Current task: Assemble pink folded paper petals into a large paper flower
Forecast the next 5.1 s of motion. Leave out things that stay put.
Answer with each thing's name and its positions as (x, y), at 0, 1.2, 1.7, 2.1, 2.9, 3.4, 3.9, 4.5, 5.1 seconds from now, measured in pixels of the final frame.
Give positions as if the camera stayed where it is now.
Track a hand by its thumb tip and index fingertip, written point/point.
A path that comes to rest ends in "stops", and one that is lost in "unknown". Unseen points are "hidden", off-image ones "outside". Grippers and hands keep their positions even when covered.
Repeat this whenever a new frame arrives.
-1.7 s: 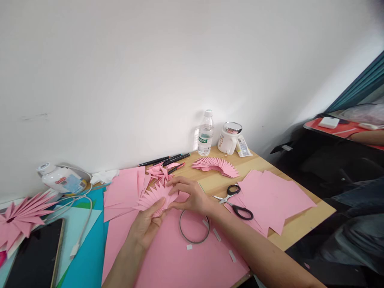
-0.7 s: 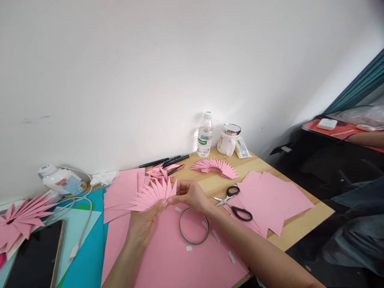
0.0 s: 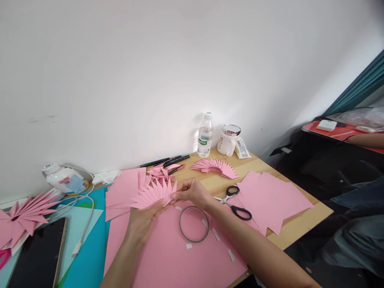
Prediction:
pink folded paper petal fan: (155, 194) (157, 194) (158, 190) (162, 190) (160, 188) (162, 193) stops
left hand: (167, 199)/(161, 185) (169, 200)/(167, 196) (167, 201)/(165, 200) (172, 201)/(169, 201) (163, 194)/(165, 193) (167, 197)/(162, 199) unknown
right hand: (174, 199)/(173, 197) (170, 205)/(171, 198) (171, 199)/(169, 192) (167, 202)/(170, 197) (169, 197)/(167, 192) (168, 203)/(169, 192) (166, 205)/(171, 203) (168, 206)/(168, 181) (166, 197)/(168, 183)

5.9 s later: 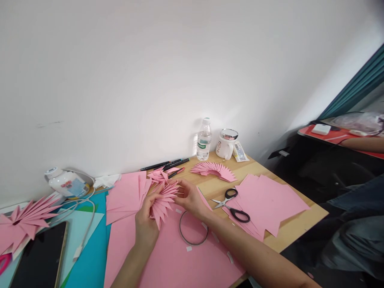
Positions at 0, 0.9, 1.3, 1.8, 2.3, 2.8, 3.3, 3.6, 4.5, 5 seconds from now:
pink folded paper petal fan: (164, 200) (160, 202) (167, 219) (166, 217) (163, 215) (161, 214) (162, 216) (164, 217) (164, 206) (162, 200)
thin roll of double-sided tape: (194, 226) (191, 224) (179, 205) (181, 202) (178, 199) (176, 198) (176, 201) (180, 207) (185, 223) (178, 226)
black-handled scissors: (230, 205) (230, 205) (230, 205) (230, 205) (229, 201) (217, 197) (199, 206) (204, 205) (226, 212) (220, 213)
left hand: (167, 206)/(163, 194) (169, 210)/(166, 210) (177, 231)/(183, 212) (173, 227)/(179, 211) (171, 224)/(178, 204) (170, 222)/(175, 199) (172, 226)/(177, 212) (173, 229)/(180, 219) (174, 214)/(174, 203) (169, 207)/(166, 196)
right hand: (170, 199)/(170, 184) (205, 232)/(202, 235) (188, 205)/(184, 205) (241, 211)/(228, 203) (232, 200)/(233, 203) (212, 199)/(203, 181) (193, 216)/(191, 202) (202, 206)/(208, 205) (219, 196)/(219, 201) (209, 199)/(211, 201)

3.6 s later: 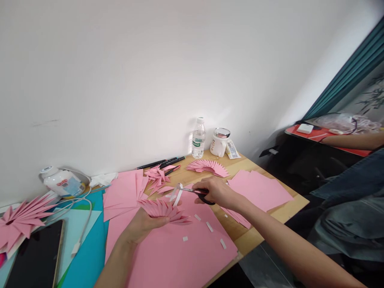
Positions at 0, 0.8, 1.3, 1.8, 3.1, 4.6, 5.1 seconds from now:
pink folded paper petal fan: (162, 210) (161, 200) (160, 194) (164, 194) (164, 199) (166, 199) (167, 198)
thin roll of double-sided tape: (176, 196) (182, 211) (174, 212) stops
black-handled scissors: (199, 194) (218, 200) (211, 200) stops
left hand: (170, 219)/(177, 210) (171, 207)/(171, 197) (166, 200)/(163, 191) (166, 198)/(166, 200) (168, 205)/(171, 203) (167, 204)/(172, 194) (167, 203)/(171, 193)
right hand: (197, 199)/(203, 198) (213, 190)/(213, 195) (204, 194)/(206, 196) (205, 193)/(210, 197) (171, 200)/(170, 203) (174, 197)/(173, 197) (174, 194)/(175, 186)

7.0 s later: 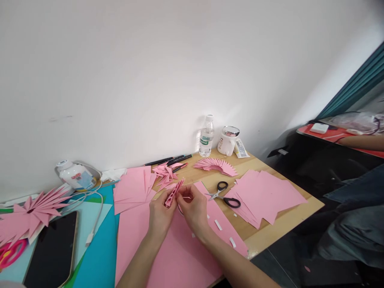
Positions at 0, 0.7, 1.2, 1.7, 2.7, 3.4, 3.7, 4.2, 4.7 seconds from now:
left hand: (175, 196)/(177, 189) (177, 194)/(176, 202) (176, 195)/(173, 209) (178, 197)/(178, 201) (179, 198)/(180, 198) (179, 191)/(178, 185) (180, 192)/(175, 178) (184, 193)/(178, 180) (180, 193)/(177, 188)
right hand: (178, 194)/(178, 194) (182, 194)/(185, 198) (180, 195)/(182, 199) (186, 199)/(181, 204) (190, 196)/(184, 197) (185, 186)/(181, 177) (179, 189)/(182, 188) (178, 190)/(186, 190) (182, 185)/(181, 178)

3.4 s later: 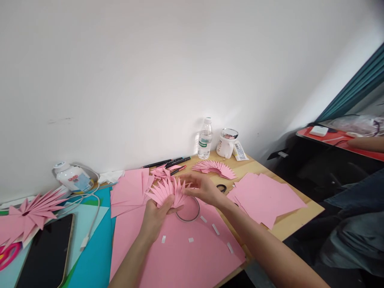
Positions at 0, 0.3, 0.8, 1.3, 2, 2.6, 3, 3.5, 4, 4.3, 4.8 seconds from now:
pink folded paper petal fan: (169, 192) (170, 192) (173, 194) (171, 189) (167, 191) (173, 184) (170, 180) (174, 184) (188, 180) (204, 181) (205, 176)
left hand: (176, 195)/(175, 188) (177, 195)/(173, 182) (181, 196)/(176, 183) (177, 196)/(175, 191) (177, 195)/(173, 198) (173, 194)/(174, 195) (170, 190)/(173, 188) (171, 191)/(176, 187) (174, 192)/(177, 189) (175, 193)/(179, 193) (175, 193)/(179, 193)
right hand: (182, 190)/(179, 180) (176, 193)/(179, 191) (176, 193)/(184, 193) (179, 189)/(179, 181) (176, 196)/(179, 194) (185, 180)/(183, 178) (182, 185)/(177, 178) (185, 180)/(181, 177) (195, 176)/(193, 173) (210, 178)/(209, 175) (210, 175)/(211, 180)

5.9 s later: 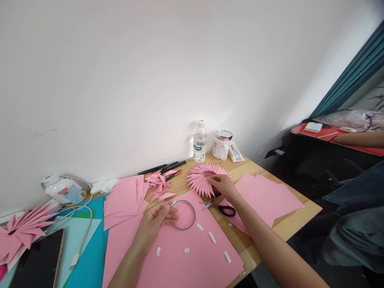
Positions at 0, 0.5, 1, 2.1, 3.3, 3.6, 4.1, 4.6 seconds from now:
pink folded paper petal fan: (199, 182) (201, 179) (201, 182) (180, 196) (156, 216) (172, 198) (167, 205) (167, 206)
pink folded paper petal fan: (211, 168) (211, 168) (211, 168) (211, 168) (203, 171) stops
left hand: (171, 204)/(175, 203) (171, 205)/(175, 203) (171, 205)/(175, 203) (180, 196)/(183, 195) (158, 218)/(158, 216) (177, 199)/(176, 194) (170, 205)/(167, 199) (171, 207)/(167, 198)
right hand: (206, 180)/(206, 181) (208, 176)/(211, 182) (207, 178)/(208, 181) (193, 193)/(193, 198) (209, 175)/(207, 175) (211, 180)/(208, 172) (206, 176)/(208, 175) (213, 178)/(209, 175)

